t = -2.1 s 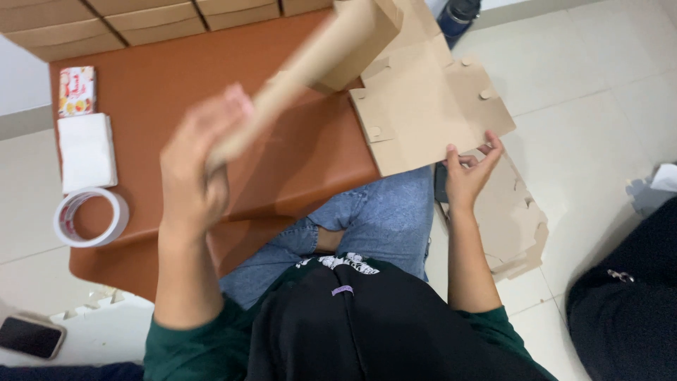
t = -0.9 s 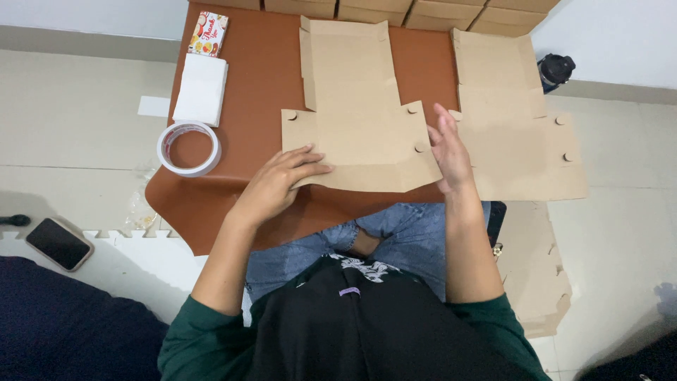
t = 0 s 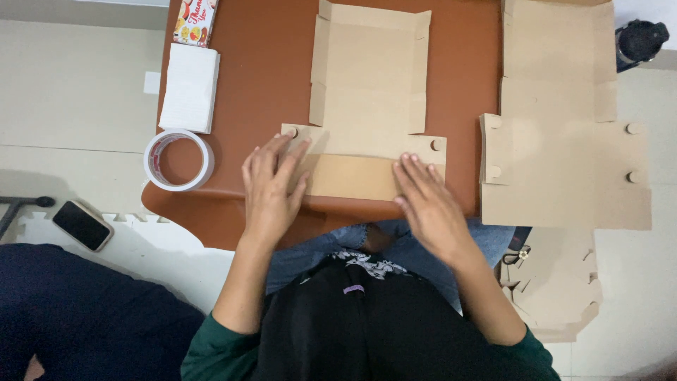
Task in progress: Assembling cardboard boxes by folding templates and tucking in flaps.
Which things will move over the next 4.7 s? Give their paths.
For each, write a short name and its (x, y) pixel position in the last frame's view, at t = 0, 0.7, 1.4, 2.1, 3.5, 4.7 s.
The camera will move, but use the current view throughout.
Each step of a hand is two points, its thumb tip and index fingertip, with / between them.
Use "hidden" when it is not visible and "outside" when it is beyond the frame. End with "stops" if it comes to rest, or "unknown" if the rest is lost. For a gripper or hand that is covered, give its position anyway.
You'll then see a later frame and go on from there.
brown cardboard box template: (366, 116) (372, 116) (375, 146) (376, 120) (363, 157) (360, 154)
left hand: (306, 176)/(310, 143) (334, 226)/(324, 149) (309, 180)/(318, 177) (318, 147)/(289, 102) (376, 169)/(379, 136) (390, 210)/(389, 171)
right hand: (397, 196)/(394, 163) (352, 196)/(363, 136) (427, 205)/(407, 186) (426, 145)/(423, 103) (416, 167)/(430, 147) (412, 149)/(422, 140)

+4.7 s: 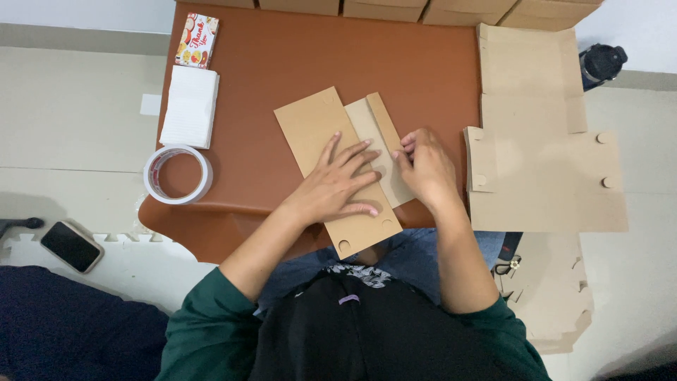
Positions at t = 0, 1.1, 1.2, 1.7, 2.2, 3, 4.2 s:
brown cardboard box template: (347, 164) (342, 159) (343, 159) (341, 160) (344, 160) (367, 127) (371, 137)
left hand: (378, 218)/(376, 180) (329, 195)/(326, 153) (329, 194)/(317, 132) (339, 184)/(343, 148) (336, 182)/(327, 133) (339, 190)/(341, 187) (354, 234)/(354, 218)
right hand: (398, 158)/(407, 148) (387, 162)/(381, 151) (362, 175)/(350, 162) (359, 152)/(370, 116) (355, 208)/(378, 153) (423, 135)/(421, 115) (366, 251)/(378, 214)

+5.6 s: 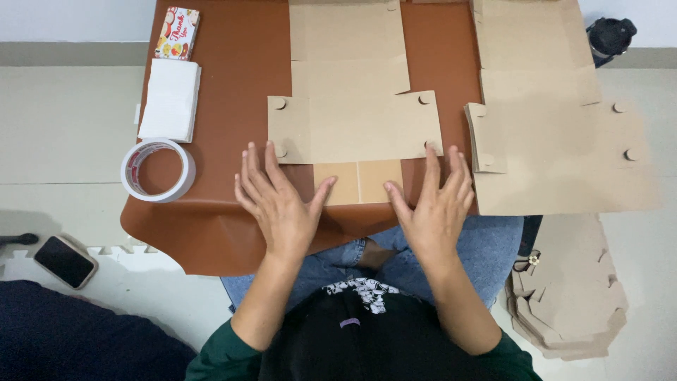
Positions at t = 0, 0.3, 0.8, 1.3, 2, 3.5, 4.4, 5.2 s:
left hand: (334, 180)/(273, 143) (333, 176)/(287, 136) (337, 168)/(338, 142) (336, 99)/(287, 71) (326, 66)/(312, 46) (285, 37)/(271, 30) (295, 20)/(293, 8) (300, 43)/(304, 21)
right hand: (386, 183)/(426, 148) (384, 181)/(427, 136) (388, 178)/(375, 150) (375, 109)/(398, 76) (375, 70)/(375, 58) (367, 73)/(367, 47) (369, 74)/(365, 49) (351, 47)/(367, 24)

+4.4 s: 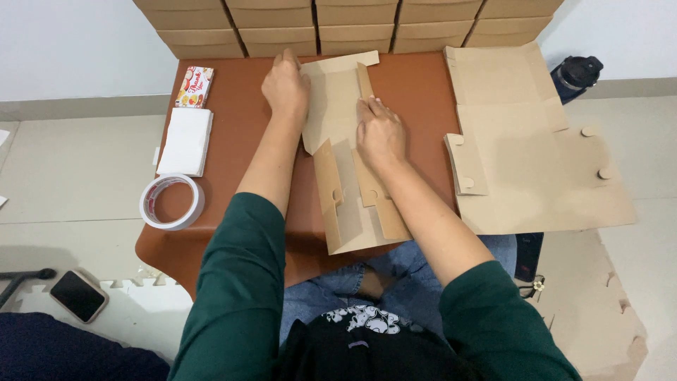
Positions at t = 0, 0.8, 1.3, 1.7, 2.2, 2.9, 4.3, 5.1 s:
brown cardboard box template: (347, 148) (342, 143) (355, 159) (329, 160) (310, 170) (330, 180) (319, 189) (319, 186)
left hand: (297, 78)/(295, 69) (301, 99)/(304, 80) (316, 127)/(300, 105) (295, 176)/(296, 162) (331, 216)/(323, 187) (361, 235)/(361, 236) (391, 252)/(386, 262) (383, 246)/(382, 250)
right hand: (366, 125)/(362, 102) (348, 101)/(363, 79) (361, 147)/(384, 103) (416, 156)/(409, 145) (423, 159)/(425, 131) (423, 224)/(418, 218) (400, 249)/(395, 249) (396, 238)/(404, 245)

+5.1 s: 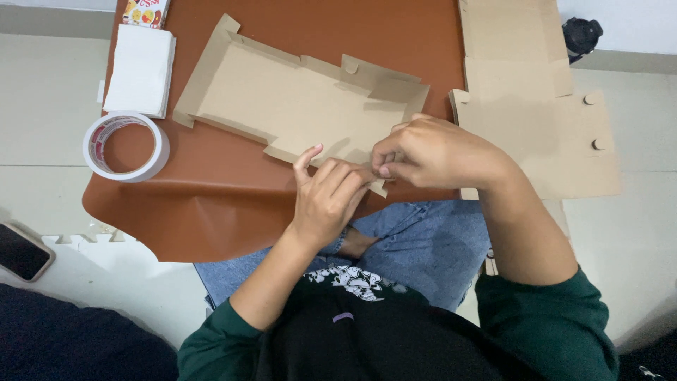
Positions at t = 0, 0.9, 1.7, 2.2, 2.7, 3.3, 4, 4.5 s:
brown cardboard box template: (305, 106) (302, 108) (324, 102) (318, 107) (318, 104) (317, 100) stops
left hand: (370, 177)/(368, 180) (355, 187)/(371, 188) (327, 196)/(327, 195) (314, 188)/(316, 184) (307, 184)/(310, 185) (311, 182)/(315, 180) stops
right hand: (385, 167)/(391, 175) (426, 108)/(381, 113) (350, 178)/(350, 166) (342, 187)/(345, 199) (331, 183)/(333, 196) (331, 179)/(332, 193) (331, 177)/(328, 189) (332, 179)/(332, 193)

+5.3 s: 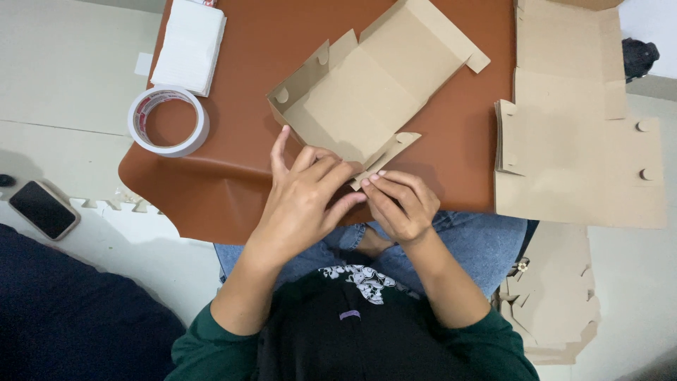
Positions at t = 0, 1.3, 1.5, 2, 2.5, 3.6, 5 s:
left hand: (364, 195)/(360, 172) (358, 136)/(360, 136) (358, 149)/(360, 152) (363, 163)/(362, 168) (358, 162)/(362, 168) (360, 154)/(356, 164) (349, 140)/(352, 135)
right hand: (365, 181)/(365, 187) (404, 136)/(403, 124) (406, 136)/(407, 134) (374, 148)/(373, 153) (371, 148)/(367, 152) (372, 144)/(368, 149) (390, 137)/(389, 139)

